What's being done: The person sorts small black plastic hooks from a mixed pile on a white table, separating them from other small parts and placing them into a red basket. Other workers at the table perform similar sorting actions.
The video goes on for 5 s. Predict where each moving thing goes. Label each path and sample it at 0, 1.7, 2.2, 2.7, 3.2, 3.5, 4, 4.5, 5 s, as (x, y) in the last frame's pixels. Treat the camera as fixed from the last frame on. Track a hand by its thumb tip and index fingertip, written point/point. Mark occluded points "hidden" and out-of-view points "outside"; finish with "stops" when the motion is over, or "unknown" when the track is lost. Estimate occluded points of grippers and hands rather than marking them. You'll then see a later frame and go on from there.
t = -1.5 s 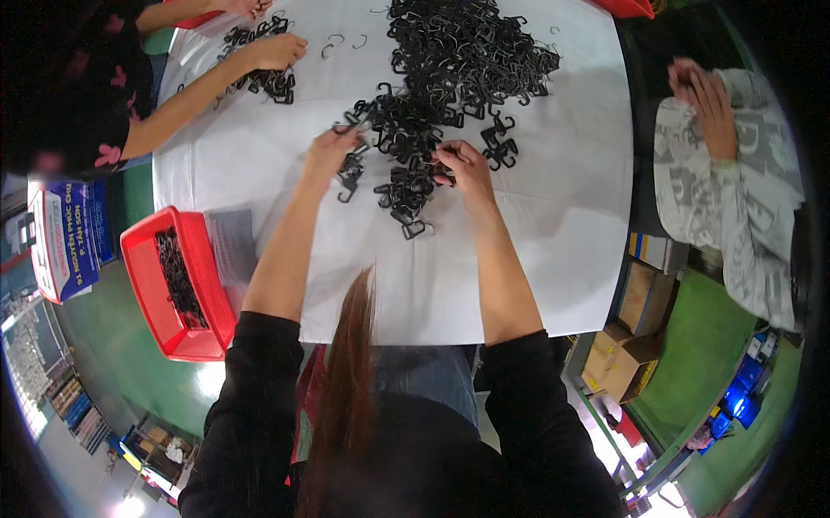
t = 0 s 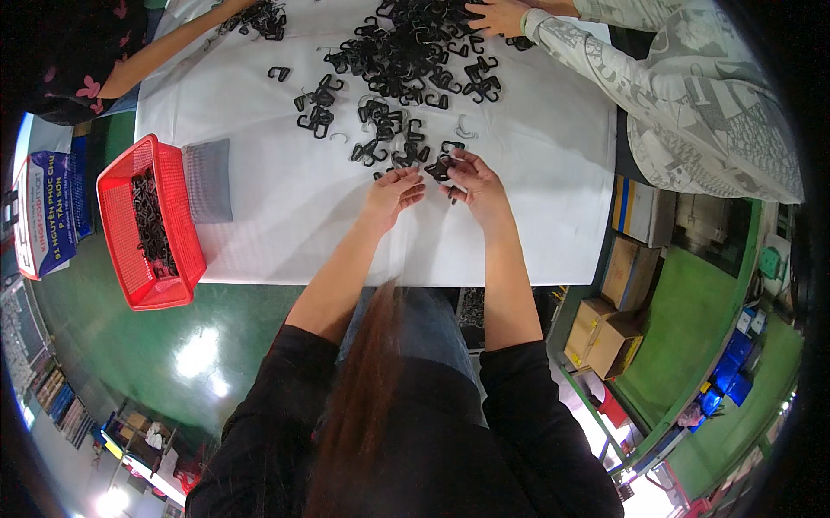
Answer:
handful of black plastic hooks: hidden hidden (335, 141) (320, 120) (306, 102) (298, 91) (277, 98) (257, 106) (324, 113)
handful of black plastic hooks: (445, 166) (474, 171) (423, 114) (440, 133) (407, 125) (408, 118) (324, 92) (335, 101) (345, 109)
left hand: (414, 175)/(415, 169) (405, 158)/(395, 152) (331, 126)/(340, 130) (363, 124)/(355, 125) (327, 85)/(316, 87) (310, 87)/(309, 89) (287, 75)/(274, 75) (263, 85)/(271, 85) (331, 117)/(315, 111)
right hand: (448, 173)/(452, 151) (459, 170)/(468, 171) (414, 121)/(430, 113) (423, 109)/(426, 116) (394, 125)/(409, 127) (391, 96)/(393, 105) (322, 96)/(329, 94) (347, 91)/(355, 84) (344, 112)/(352, 98)

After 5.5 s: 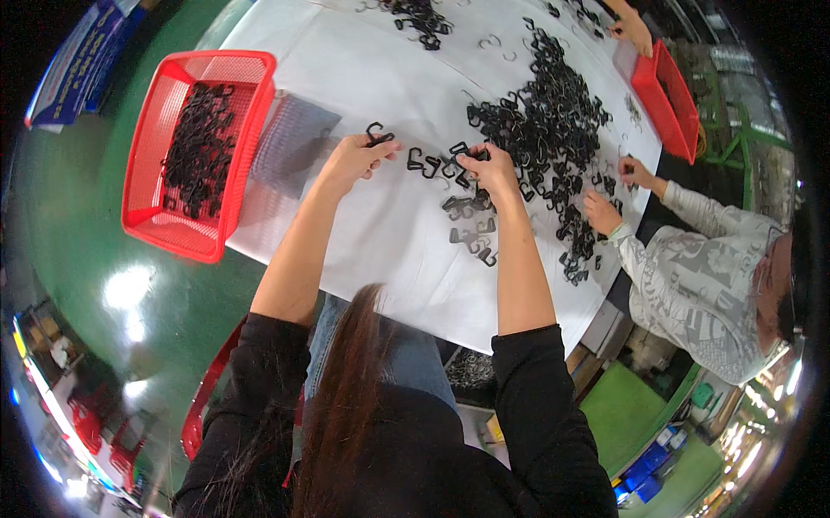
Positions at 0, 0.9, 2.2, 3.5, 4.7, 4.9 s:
handful of black plastic hooks: hidden hidden (434, 209) (413, 164) (399, 186) (397, 192)
handful of black plastic hooks: hidden hidden hidden hidden (469, 195) (486, 209)
left hand: (393, 145)/(395, 149) (347, 148)/(351, 125) (449, 188)/(450, 198) (427, 176)/(417, 169) (422, 183)/(422, 176) (412, 170)/(420, 170)
right hand: (456, 158)/(466, 157) (417, 157)/(425, 141) (447, 208)/(454, 205) (476, 198)/(479, 196) (466, 195)/(466, 186) (489, 191)/(483, 192)

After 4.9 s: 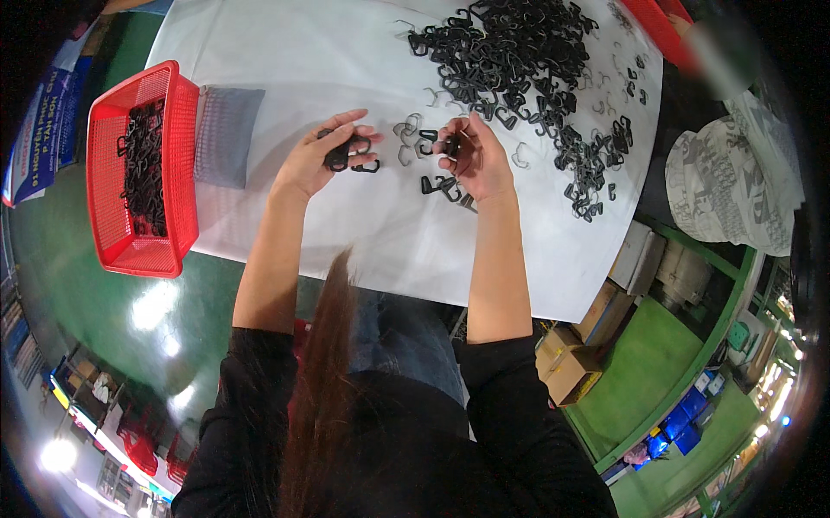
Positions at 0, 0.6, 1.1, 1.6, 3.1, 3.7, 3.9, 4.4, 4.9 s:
handful of black plastic hooks: (341, 152) (353, 166) (371, 160) (349, 175) (336, 170) hidden hidden hidden hidden
handful of black plastic hooks: (453, 146) (497, 183) (474, 126) (480, 160) hidden hidden hidden hidden hidden
left hand: (350, 122)/(364, 119) (365, 171)/(354, 164) (391, 163)/(372, 153) (362, 157)/(361, 159) (352, 182)/(353, 168) (179, 162)/(164, 160) (358, 163)/(347, 150) (429, 196)/(426, 180) (405, 186)/(403, 176)
right hand: (450, 124)/(445, 126) (487, 161)/(480, 161) (457, 130)/(475, 134) (475, 171)/(479, 158) (170, 150)/(192, 126) (474, 162)/(483, 153) (467, 200)/(489, 194) (459, 207)/(472, 203) (467, 200)/(473, 196)

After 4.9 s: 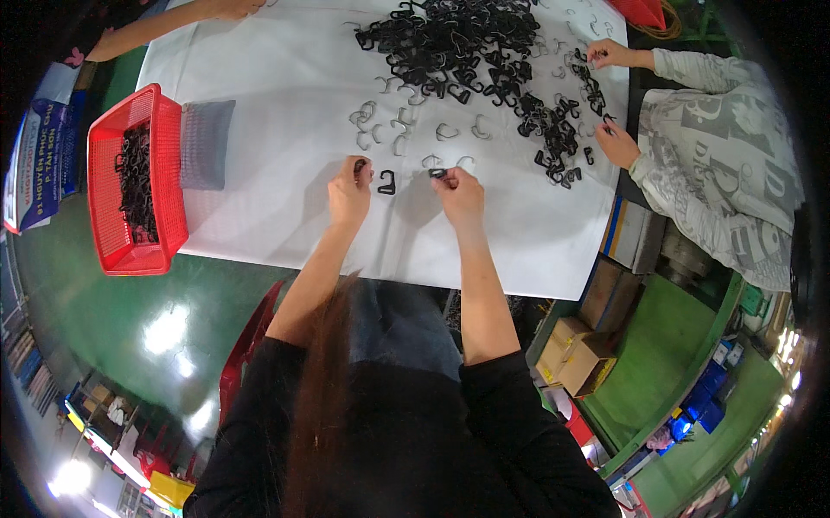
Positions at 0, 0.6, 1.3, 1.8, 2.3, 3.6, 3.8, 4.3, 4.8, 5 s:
bunch of thin metal hooks: (385, 126) (385, 126) (367, 121) (362, 142) (481, 235) hidden hidden hidden hidden hidden
clump of tangled black hooks: hidden hidden hidden hidden hidden (386, 71) (396, 81) (407, 110) stops
left hand: (370, 172)/(367, 163) (397, 191)/(396, 184) (160, 163)/(173, 161) (157, 163)/(156, 153) (294, 146)/(301, 136) (367, 67)/(369, 79) (330, 77)/(324, 85) (367, 163)/(375, 149) (418, 130)/(425, 121) (415, 113)/(413, 119)
right hand: (433, 178)/(439, 175) (453, 181)/(457, 181) (367, 120)/(387, 89) (309, 169)/(302, 138) (482, 221)/(499, 204) (401, 83)/(409, 83) (445, 117)/(447, 113) (493, 185)/(494, 169) (443, 140)/(447, 129) (455, 142)/(457, 135)

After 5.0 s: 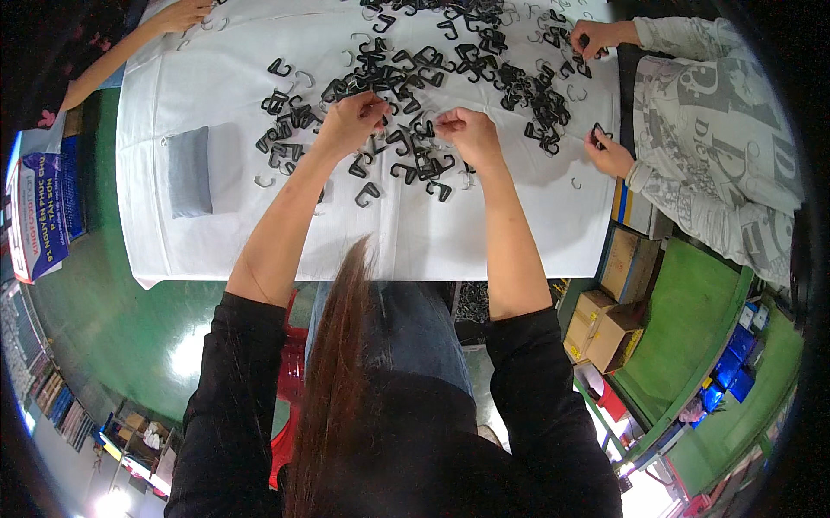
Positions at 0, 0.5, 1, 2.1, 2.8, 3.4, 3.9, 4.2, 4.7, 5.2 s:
handful of black plastic hooks: hidden hidden hidden (365, 106) (373, 155) (384, 116) (378, 124) (381, 129) (173, 198) hidden
handful of black plastic hooks: hidden (417, 129) (487, 138) (461, 132) (460, 121) (459, 114) (414, 134) (401, 130) (217, 140) hidden
left hand: (385, 105)/(386, 112) (357, 116)/(357, 110) (386, 86)/(403, 72) (380, 106)/(373, 108) (392, 159)/(383, 147) (394, 122)/(382, 105) (387, 132)/(376, 115) (386, 135)/(375, 121) (175, 194)/(181, 191) (160, 165)/(146, 173)
right hand: (435, 127)/(436, 120) (419, 132)/(421, 124) (491, 125)/(478, 126) (451, 122)/(454, 114) (436, 143)/(444, 136) (455, 123)/(467, 109) (412, 149)/(426, 130) (398, 144)/(417, 125) (207, 159)/(219, 146) (180, 123)/(191, 101)

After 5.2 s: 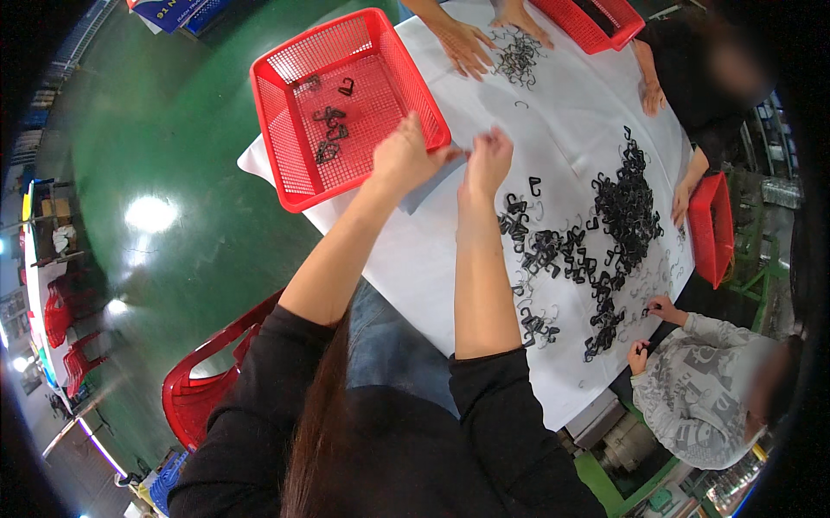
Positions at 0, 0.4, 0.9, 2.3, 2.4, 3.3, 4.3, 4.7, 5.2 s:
red plastic basket: (348, 109) (311, 138) (323, 126) (312, 120) stops
grey fabric pouch: (428, 186) (415, 162) stops
handful of black plastic hooks: hidden hidden hidden (475, 222) (472, 220) (470, 228) (467, 265) (455, 245) (451, 254)
left hand: (439, 147)/(407, 123) (309, 238)/(331, 224) (299, 232)/(325, 195) (478, 224)/(470, 213) (477, 226)/(470, 217) (472, 237)/(470, 226) (481, 241)/(488, 252) (468, 241)/(469, 235) (462, 235)/(464, 237)
right hand: (468, 136)/(484, 129) (405, 199)/(434, 186) (493, 220)/(503, 210) (517, 233)/(521, 225) (525, 243)/(529, 235) (486, 242)/(493, 242) (494, 263)/(494, 262) (502, 267)/(499, 271) (519, 267)/(525, 265)

